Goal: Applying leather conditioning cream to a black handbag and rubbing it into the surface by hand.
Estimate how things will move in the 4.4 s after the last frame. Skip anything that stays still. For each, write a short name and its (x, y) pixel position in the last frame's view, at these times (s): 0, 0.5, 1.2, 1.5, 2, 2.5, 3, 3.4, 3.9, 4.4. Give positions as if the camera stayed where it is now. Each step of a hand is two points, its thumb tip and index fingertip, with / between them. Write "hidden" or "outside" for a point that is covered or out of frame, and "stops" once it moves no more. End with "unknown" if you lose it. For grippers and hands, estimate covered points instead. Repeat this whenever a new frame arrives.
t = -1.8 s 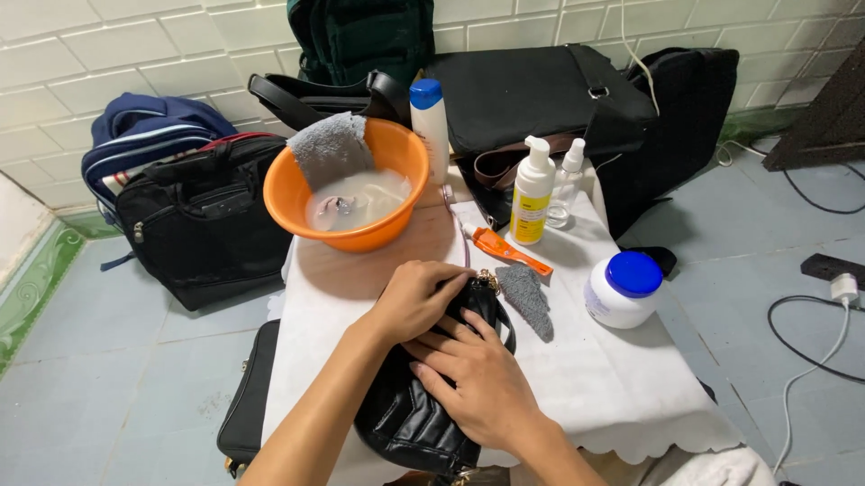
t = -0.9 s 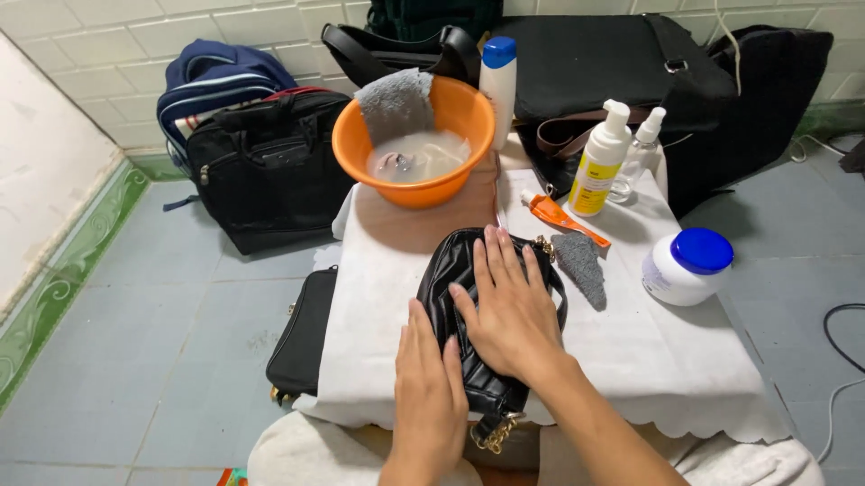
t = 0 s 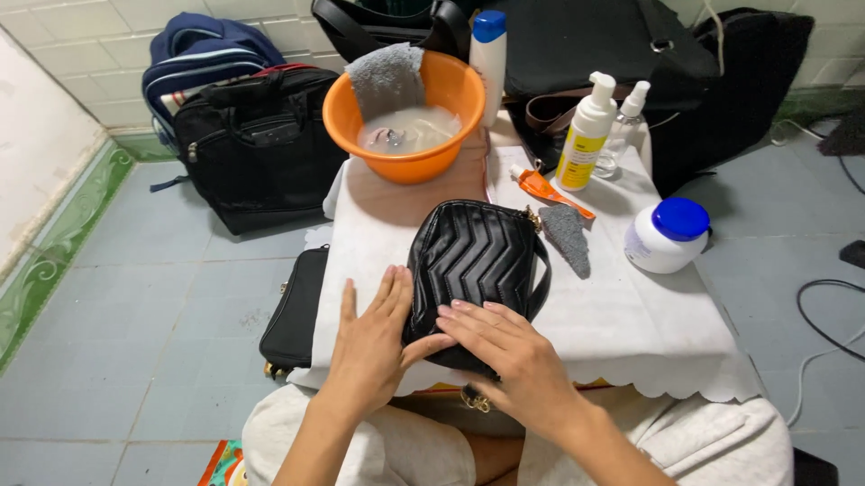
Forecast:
black quilted leather handbag with gold chain: (470, 281) (494, 265) (545, 233) (513, 267) (489, 272) (490, 267) (481, 272) (470, 274) (479, 271) (484, 269)
left hand: (450, 341)/(405, 276) (495, 300)/(485, 240) (536, 135)/(493, 174) (493, 166)/(461, 204) (431, 220)/(422, 246) (442, 234)/(436, 213) (489, 268)/(440, 225) (458, 353)/(418, 291) (478, 345)/(431, 266) (467, 347)/(432, 263)
right hand: (463, 377)/(438, 319) (516, 290)/(519, 254) (579, 248)/(602, 168) (551, 204)/(549, 231) (569, 211)/(559, 186) (450, 261)/(449, 212) (475, 297)/(504, 243) (473, 259)/(508, 213) (487, 308)/(490, 258) (459, 339)/(462, 284)

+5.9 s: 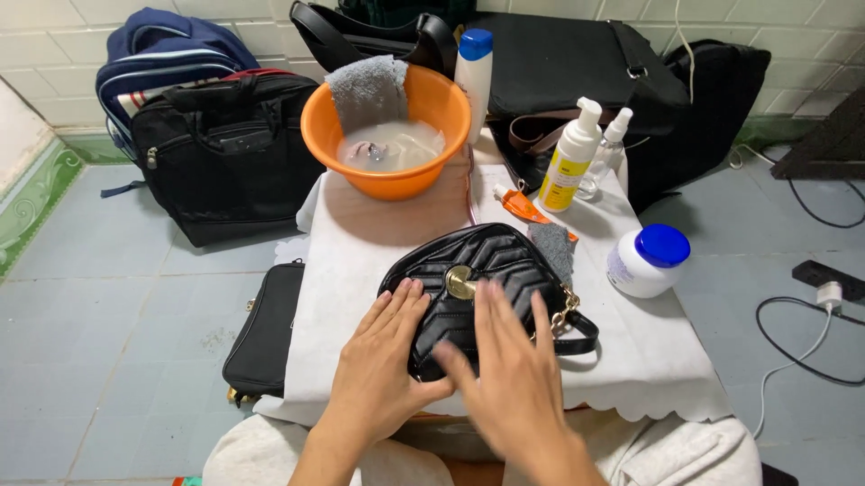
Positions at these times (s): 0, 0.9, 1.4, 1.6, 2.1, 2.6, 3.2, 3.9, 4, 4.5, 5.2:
black quilted leather handbag with gold chain: (469, 297) (459, 295) (486, 317) stops
left hand: (451, 375)/(425, 293) (458, 378)/(421, 292) (456, 357)/(441, 296) (484, 353)/(477, 293) (482, 343)/(458, 282) (445, 328)/(447, 292) (443, 326)/(453, 289) (441, 324)/(451, 284) (440, 324)/(451, 283) (455, 333)/(453, 286) (464, 346)/(456, 285)
right hand: (440, 349)/(485, 287) (470, 301)/(466, 292) (575, 423)/(534, 389) (550, 401)/(517, 359) (463, 372)/(521, 326) (456, 368)/(520, 336) (511, 386)/(573, 320) (438, 484)/(425, 419) outside/(426, 424) (510, 399)/(541, 327) (470, 342)/(507, 276)

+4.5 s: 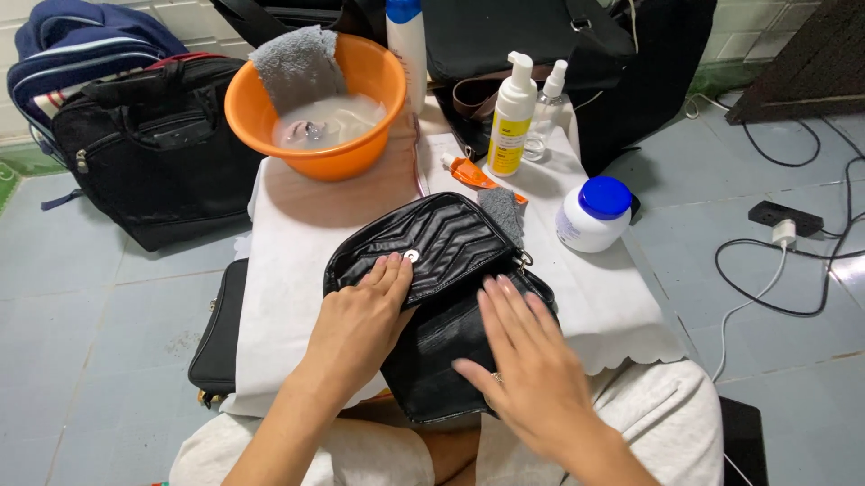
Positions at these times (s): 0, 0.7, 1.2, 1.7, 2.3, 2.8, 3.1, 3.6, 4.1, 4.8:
left hand: (407, 307)/(401, 260) (416, 318)/(401, 258) (419, 321)/(401, 277) (410, 327)/(374, 278) (441, 318)/(434, 243) (401, 353)/(340, 298) (419, 333)/(360, 266) (413, 332)/(376, 268) (406, 333)/(375, 271) (433, 325)/(406, 243)
right hand: (460, 364)/(485, 290) (418, 313)/(453, 244) (433, 295)/(461, 242) (419, 323)/(409, 276) (415, 334)/(410, 291) (426, 274)/(457, 222) (407, 312)/(405, 264) (407, 311)/(412, 257) (364, 289)/(395, 239) (424, 300)/(407, 256)

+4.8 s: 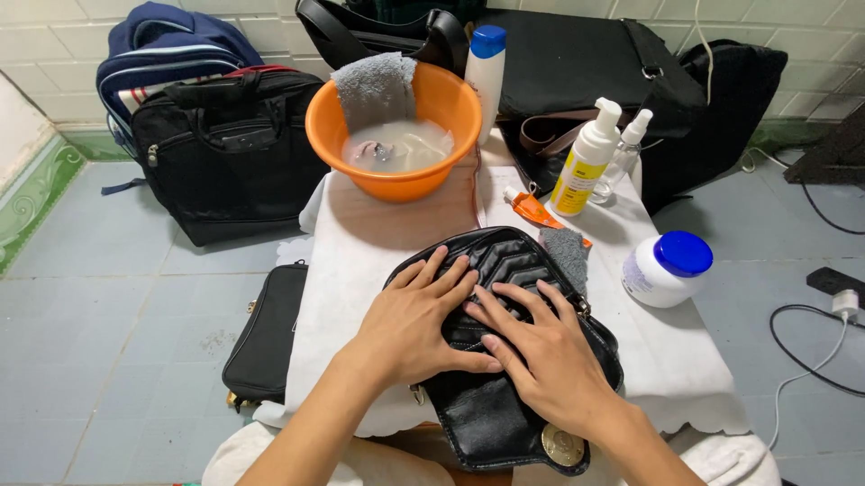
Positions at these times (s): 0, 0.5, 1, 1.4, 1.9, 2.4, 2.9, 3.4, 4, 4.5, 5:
black quilted leather handbag with gold chain: (492, 332) (489, 327) (491, 334) (490, 333) (505, 332) (497, 323) (516, 324) (514, 324) stops
left hand: (496, 368)/(468, 276) (504, 363)/(441, 291) (534, 344)/(493, 265) (497, 385)/(448, 297) (491, 345)/(442, 257) (454, 313)/(445, 289) (454, 294)/(440, 305) (457, 298)/(440, 312) (462, 309)/(451, 313) (462, 311)/(445, 320) (458, 309)/(455, 299)
right hand: (491, 342)/(476, 293) (494, 317)/(505, 262) (516, 304)/(539, 241) (504, 310)/(501, 265) (518, 361)/(494, 336) (501, 397)/(501, 346) (431, 428)/(456, 337) (430, 413)/(484, 332) (446, 358)/(471, 334) (459, 350)/(466, 346) (461, 337)/(470, 338)

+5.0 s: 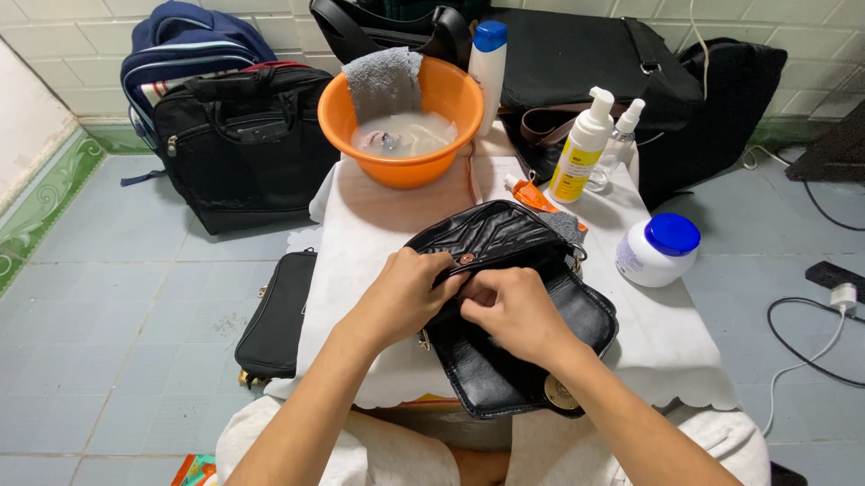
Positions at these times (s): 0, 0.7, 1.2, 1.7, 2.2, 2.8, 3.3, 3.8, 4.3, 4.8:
black quilted leather handbag with gold chain: (506, 292) (497, 293) (504, 300) (502, 298) (499, 303) (495, 294) (487, 273) (457, 255) (458, 247) (472, 250)
left hand: (459, 277)/(456, 271) (443, 282)/(447, 271) (456, 291)/(459, 276) (460, 320)/(458, 275) (501, 406)/(496, 339) (498, 384)/(506, 343) (472, 310)/(470, 282) (462, 304)/(430, 256) (441, 282)/(427, 249) (456, 281)/(422, 244)
right hand: (461, 307)/(470, 309) (506, 297)/(498, 296) (463, 311)/(459, 309) (441, 400)/(467, 336) (529, 346)/(585, 290) (589, 413)/(540, 366) (509, 258)/(537, 284) (477, 208)/(484, 201) (469, 285)/(475, 239) (473, 310)/(458, 277)

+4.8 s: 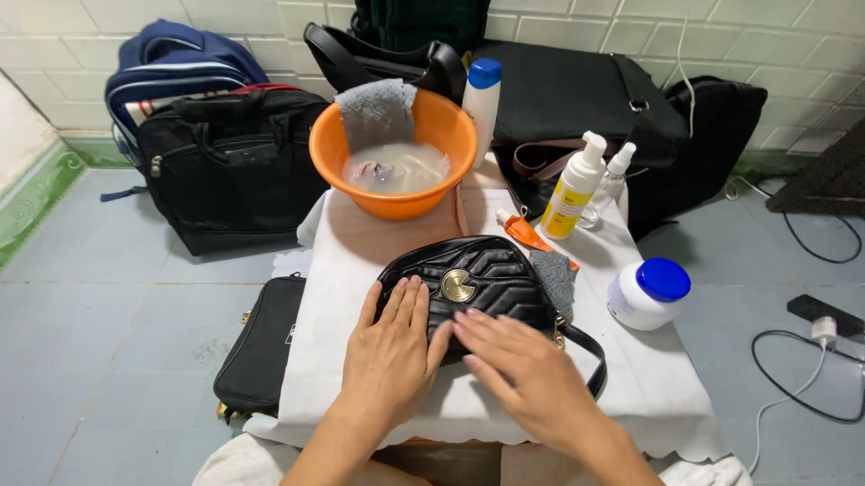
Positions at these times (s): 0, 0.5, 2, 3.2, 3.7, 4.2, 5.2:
black quilted leather handbag with gold chain: (466, 297) (471, 304) (467, 301) (508, 291) (497, 275) (481, 273) (430, 311)
left hand: (450, 328)/(415, 287) (485, 379)/(447, 311) (388, 328)/(377, 298) (495, 289)/(487, 218) (534, 251)/(586, 190) (456, 236)/(438, 242) (371, 291)/(342, 263)
right hand: (468, 363)/(452, 326) (471, 334)/(479, 296) (459, 321)/(479, 276) (539, 288)/(536, 252) (522, 243)/(520, 238) (487, 292)/(494, 247) (428, 330)/(415, 292)

